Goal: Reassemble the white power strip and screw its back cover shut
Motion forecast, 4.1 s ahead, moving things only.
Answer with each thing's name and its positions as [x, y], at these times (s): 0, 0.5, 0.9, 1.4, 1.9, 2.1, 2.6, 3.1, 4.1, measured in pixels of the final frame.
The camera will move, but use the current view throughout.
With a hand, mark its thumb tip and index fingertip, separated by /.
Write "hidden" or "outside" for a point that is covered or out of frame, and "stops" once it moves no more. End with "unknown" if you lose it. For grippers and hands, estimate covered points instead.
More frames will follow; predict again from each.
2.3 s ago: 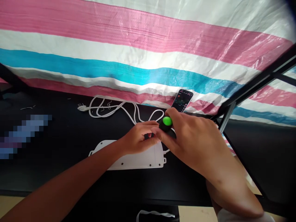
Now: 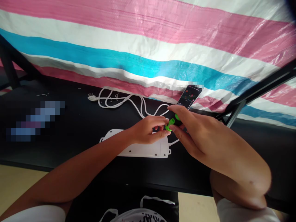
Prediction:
left hand: [169, 134]/[166, 134] [171, 133]/[166, 131] [173, 136]/[166, 131] [171, 132]/[169, 127] [171, 132]/[170, 128] [170, 135]/[170, 131] stops
right hand: [175, 128]/[168, 111] [169, 123]/[179, 121] [170, 122]/[175, 118] [171, 123]/[175, 115] [174, 127]/[176, 113] [179, 131]/[171, 117] [181, 132]/[171, 119] [181, 129]/[173, 113] [175, 129]/[176, 116]

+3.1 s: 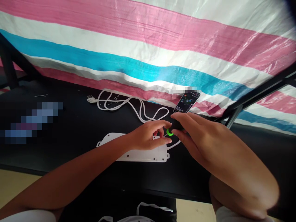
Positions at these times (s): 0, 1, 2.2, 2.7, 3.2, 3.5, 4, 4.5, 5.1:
right hand: [179, 133]/[171, 118] [174, 134]/[174, 120] [178, 135]/[168, 120] [173, 130]/[177, 119] [179, 132]/[174, 118] [177, 131]/[174, 119] stops

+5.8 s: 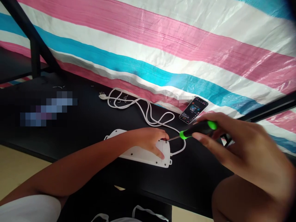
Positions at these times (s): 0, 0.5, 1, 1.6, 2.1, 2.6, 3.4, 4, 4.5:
green and black screwdriver: [179, 132] [179, 131] [178, 131] [177, 128] [176, 125] [173, 126] [172, 125] stops
left hand: [163, 161]/[169, 142] [163, 159]/[168, 142] [162, 157]/[167, 142] [175, 144]/[173, 134] [174, 137]/[174, 134] [174, 139]/[173, 136] [175, 137]/[174, 135] [174, 135]/[171, 135] [173, 135]/[173, 136]

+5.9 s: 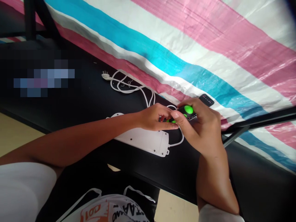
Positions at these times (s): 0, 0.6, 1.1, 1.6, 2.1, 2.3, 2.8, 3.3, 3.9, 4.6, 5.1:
left hand: [178, 129]/[169, 127] [177, 129]/[172, 128] [179, 130]/[170, 127] [177, 127]/[173, 128] [178, 132]/[172, 128] [178, 131]/[174, 129] [177, 129]/[178, 128] [178, 129]/[172, 129] [178, 130]/[172, 130] [177, 130]/[172, 130] [178, 129]/[175, 129]
right hand: [175, 118]/[178, 107] [178, 120]/[177, 104] [175, 118]/[179, 109] [177, 118]/[180, 105] [179, 121]/[176, 104] [178, 119]/[178, 102] [177, 115]/[182, 107] [172, 112]/[179, 108] [177, 120]/[176, 102] [175, 118]/[180, 106] [190, 118]/[196, 116]

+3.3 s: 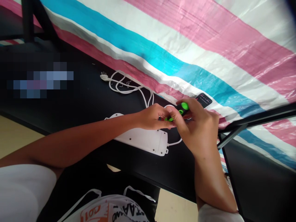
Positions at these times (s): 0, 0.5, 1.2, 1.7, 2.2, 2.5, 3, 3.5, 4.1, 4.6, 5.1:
right hand: [170, 111]/[176, 107] [174, 119]/[173, 101] [172, 117]/[177, 105] [189, 117]/[195, 115] [187, 116]/[192, 117] stops

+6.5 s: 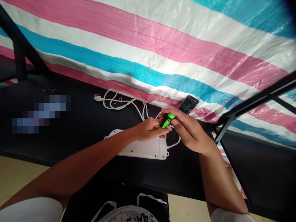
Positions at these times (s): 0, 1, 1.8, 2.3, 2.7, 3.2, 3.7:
green and black screwdriver: [165, 123] [165, 126] [172, 123] [171, 138] [171, 141] [174, 144] [171, 143]
right hand: [172, 123]/[161, 110] [171, 126]/[162, 116] [174, 125]/[172, 112] [176, 142]/[170, 124] [175, 144]/[169, 126] [163, 151]/[164, 137] [170, 145]/[168, 134]

